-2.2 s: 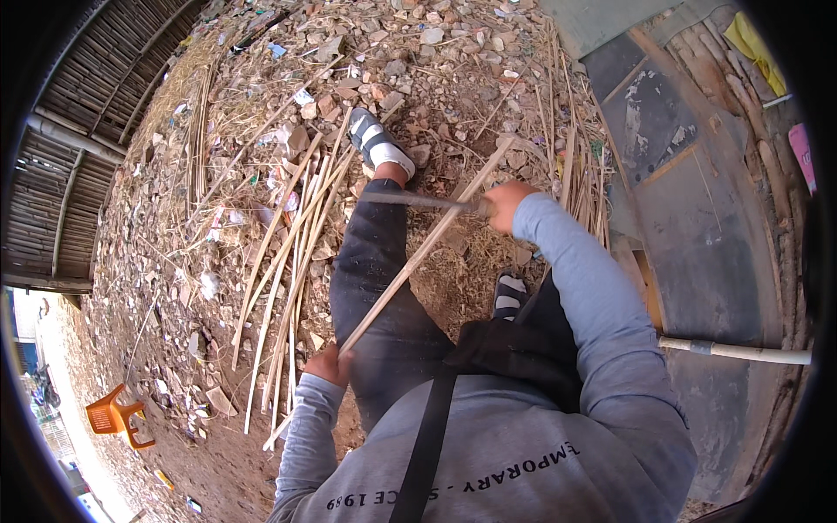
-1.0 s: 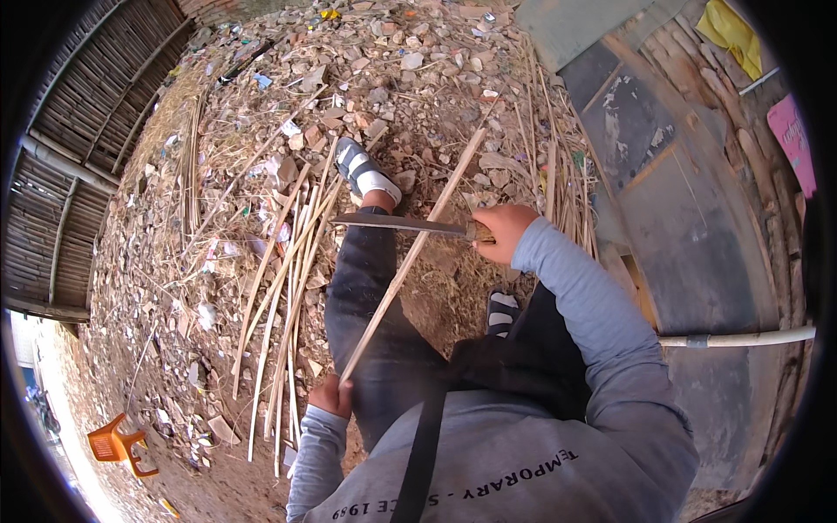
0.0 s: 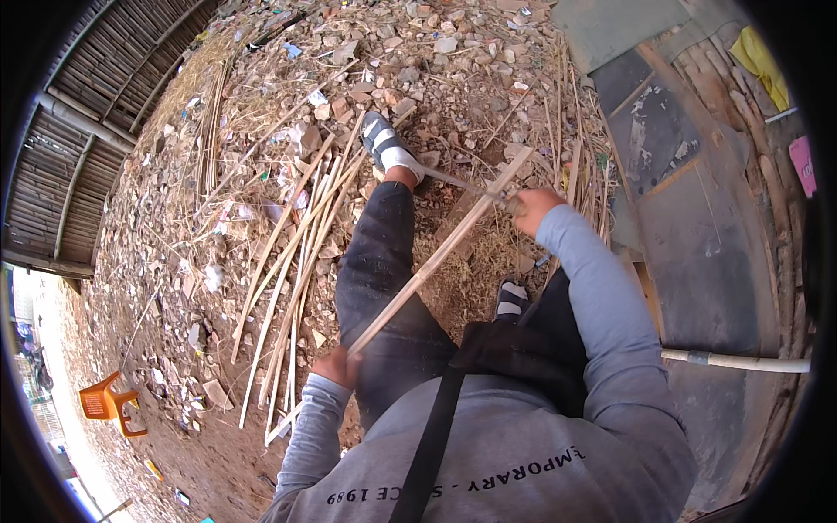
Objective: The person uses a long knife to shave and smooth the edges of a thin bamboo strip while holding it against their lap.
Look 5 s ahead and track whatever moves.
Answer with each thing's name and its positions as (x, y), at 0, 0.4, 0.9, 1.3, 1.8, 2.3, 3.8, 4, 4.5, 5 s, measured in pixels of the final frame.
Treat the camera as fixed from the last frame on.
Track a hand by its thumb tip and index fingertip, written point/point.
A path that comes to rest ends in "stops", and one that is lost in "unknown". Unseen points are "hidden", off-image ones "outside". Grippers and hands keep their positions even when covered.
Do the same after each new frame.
long knife: (466, 186) (465, 187) (438, 233) (438, 230) (478, 177) (461, 185) (478, 168) (459, 192) (444, 208) (462, 201)
wide flat bamboo strip: (407, 290) (404, 294) (402, 294) (405, 299) (407, 292) (403, 290) (405, 290) (403, 293) (406, 284) (403, 272)
right hand: (518, 217)/(522, 207) (519, 221)/(519, 206) (509, 246)/(509, 226) (509, 246)/(508, 231) (526, 215)/(525, 201) (511, 221)/(512, 205) (521, 218)/(528, 207) (513, 228)/(519, 210) (505, 243)/(512, 220) (524, 232)/(530, 216)

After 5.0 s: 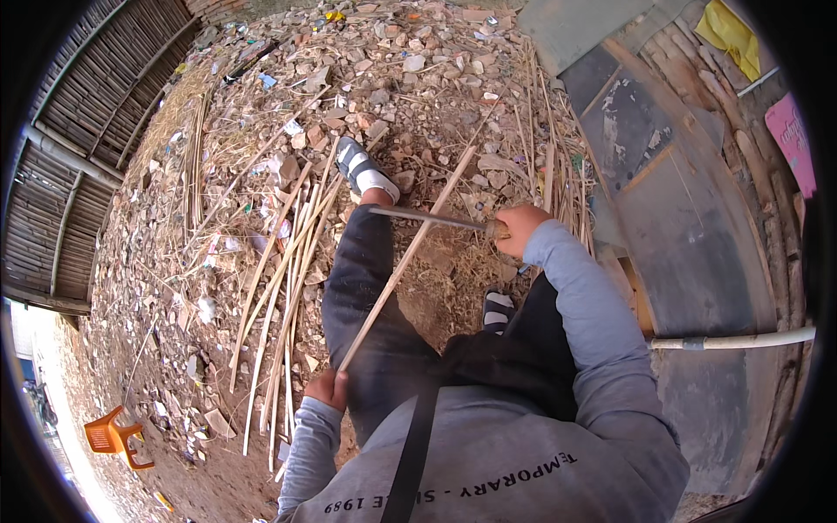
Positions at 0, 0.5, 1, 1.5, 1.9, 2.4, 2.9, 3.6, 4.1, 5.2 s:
long knife: (435, 218) (425, 238) (432, 230) (461, 191) (461, 198) (454, 202) (424, 249) (424, 225) (453, 204) (405, 244)
wide flat bamboo strip: (386, 292) (385, 307) (389, 312) (390, 312) (391, 313) (390, 314) (388, 317) (388, 308) (393, 307) (380, 308)
right hand: (499, 242)/(504, 226) (490, 256)/(489, 236) (492, 252)/(491, 234) (507, 231)/(511, 211) (515, 229)/(517, 210) (512, 230)/(512, 215) (493, 255)/(489, 241) (495, 244)/(491, 226) (504, 229)/(502, 217) (474, 253)/(471, 237)

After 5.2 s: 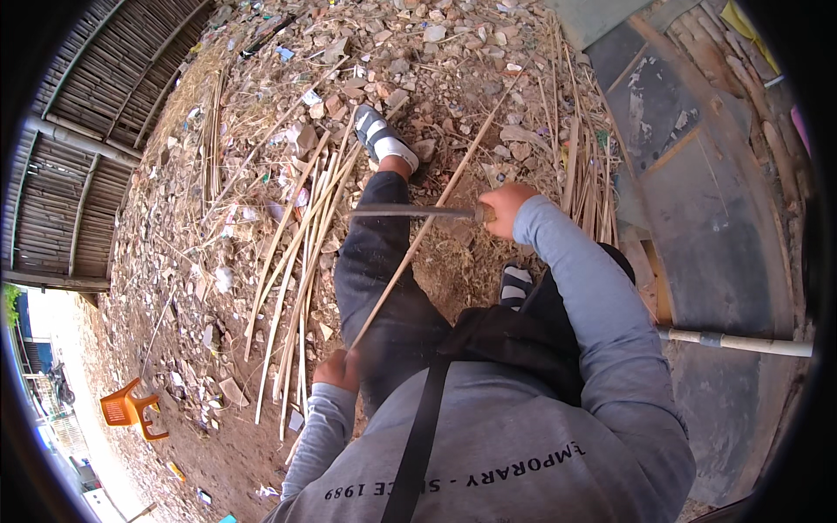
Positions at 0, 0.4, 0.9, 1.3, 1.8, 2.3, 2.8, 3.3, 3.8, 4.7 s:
long knife: (421, 212) (448, 181) (449, 182) (419, 214) (456, 170) (433, 187) (486, 154) (460, 188) (446, 194) (409, 222)
left hand: (354, 353)/(349, 362) (355, 347)/(345, 356) (357, 346)/(344, 355) (355, 344)/(343, 355) (355, 344)/(342, 353) (352, 346)/(341, 353) (350, 346)/(340, 353) (353, 339)/(345, 348) (366, 329)/(357, 341) (358, 336)/(353, 346)
right hand: (492, 223)/(489, 207) (498, 208)/(498, 199) (496, 209)/(493, 201) (485, 231)/(479, 212) (501, 199)/(500, 186) (495, 211)/(494, 199) (525, 192)/(525, 176) (529, 207)/(527, 193) (503, 220)/(501, 212) (484, 230)/(482, 218)

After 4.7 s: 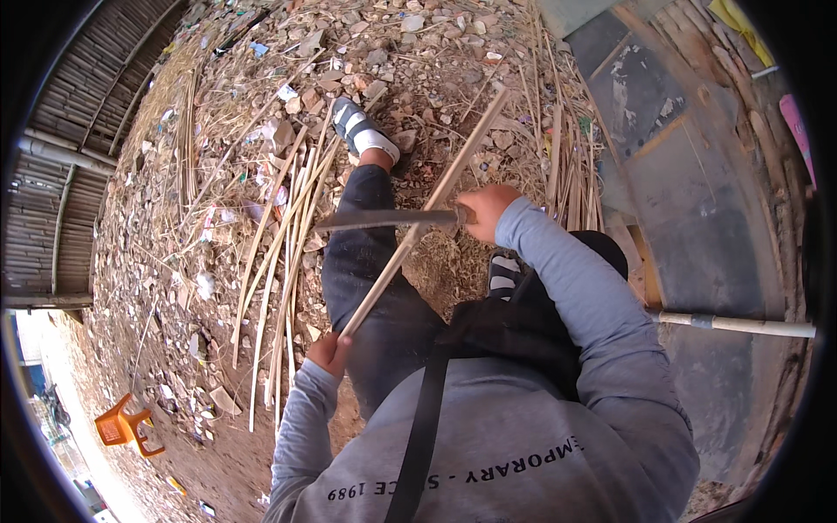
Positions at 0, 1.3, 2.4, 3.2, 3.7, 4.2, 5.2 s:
long knife: (395, 217) (466, 92) (569, 313) (569, 308) (634, 348) (635, 277) (406, 184)
wide flat bamboo strip: (394, 263) (249, 250) hidden hidden hidden hidden hidden
thin pale bamboo strip: hidden hidden hidden hidden (630, 395) (647, 326) (372, 223)
left hand: (348, 337)/(344, 347) (242, 350)/(223, 341) (309, 353)/(312, 360) (310, 352)/(313, 358) (296, 328)/(295, 330) (539, 343)/(566, 320) (334, 357)/(332, 368)
right hand: (473, 221)/(471, 209) (510, 152)/(524, 134) (554, 356)/(560, 351) (568, 354)/(572, 346) (625, 384)/(632, 375) (652, 347)/(666, 330) (470, 215)/(472, 195)

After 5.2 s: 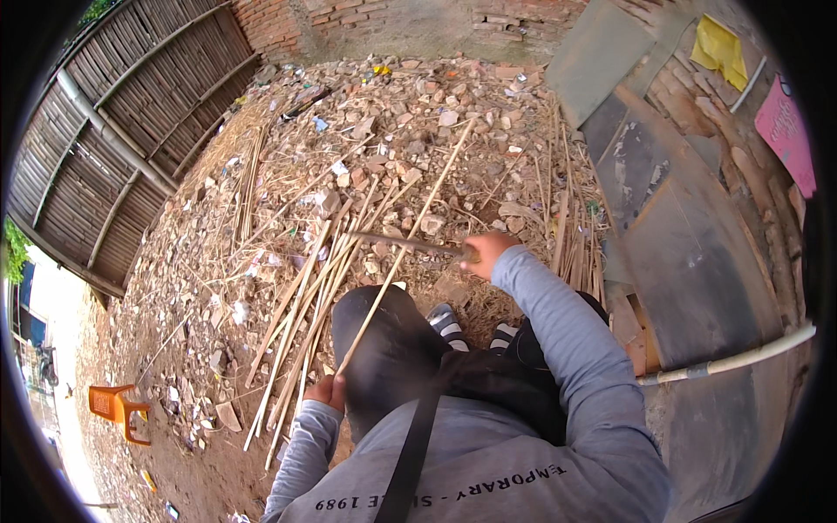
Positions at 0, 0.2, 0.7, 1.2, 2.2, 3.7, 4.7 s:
long knife: (416, 245) (396, 285) (424, 257) (428, 234) (396, 276) (466, 184) (457, 187)
thin pale bamboo strip: (390, 276) (404, 303) (397, 303) (400, 306) (412, 291) (436, 282) (425, 291)
left hand: (340, 377)/(336, 390) (342, 387)/(335, 398) (344, 382)/(338, 392) (344, 385)/(336, 394) (348, 388)/(338, 393) outside (366, 484)/(242, 490)
right hand: (463, 272)/(468, 258) (456, 286)/(460, 274) (458, 273)/(462, 266) (469, 268)/(473, 260) (462, 279)/(465, 269) (466, 249)/(466, 246) (458, 248)/(460, 246)

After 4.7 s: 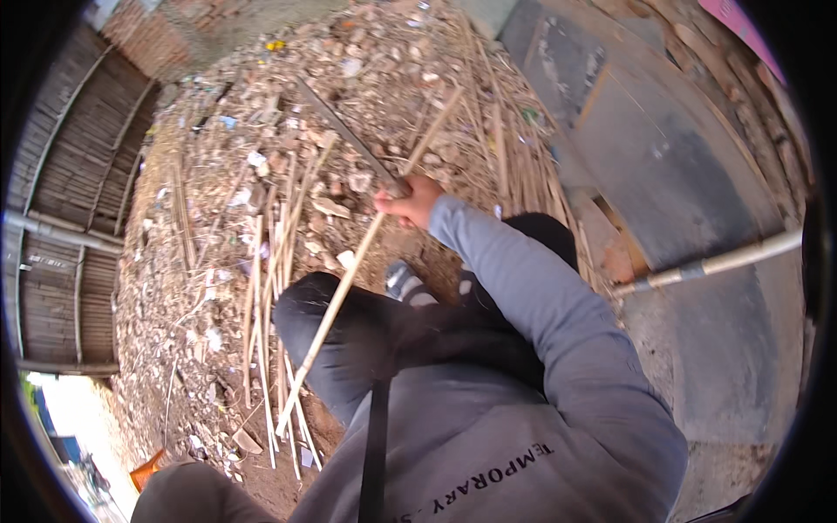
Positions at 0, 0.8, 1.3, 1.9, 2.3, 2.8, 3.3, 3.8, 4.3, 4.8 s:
long knife: (353, 139) (330, 264) (337, 252) (343, 219) (346, 221) (345, 233) (357, 191) (349, 209) (341, 220) (345, 226)
thin pale bamboo strip: (356, 263) (367, 256) (373, 257) (369, 254) (367, 253) (368, 252) (359, 255) (357, 256) (362, 263) (363, 260)
right hand: (375, 205)/(379, 201) (393, 249)/(385, 218) (406, 239)/(404, 220) (408, 226)/(409, 211) (410, 222)/(413, 211) (410, 231)/(412, 216) (411, 216)/(414, 205) (406, 231)/(407, 214) (410, 227)/(409, 213) (405, 235)/(406, 222)

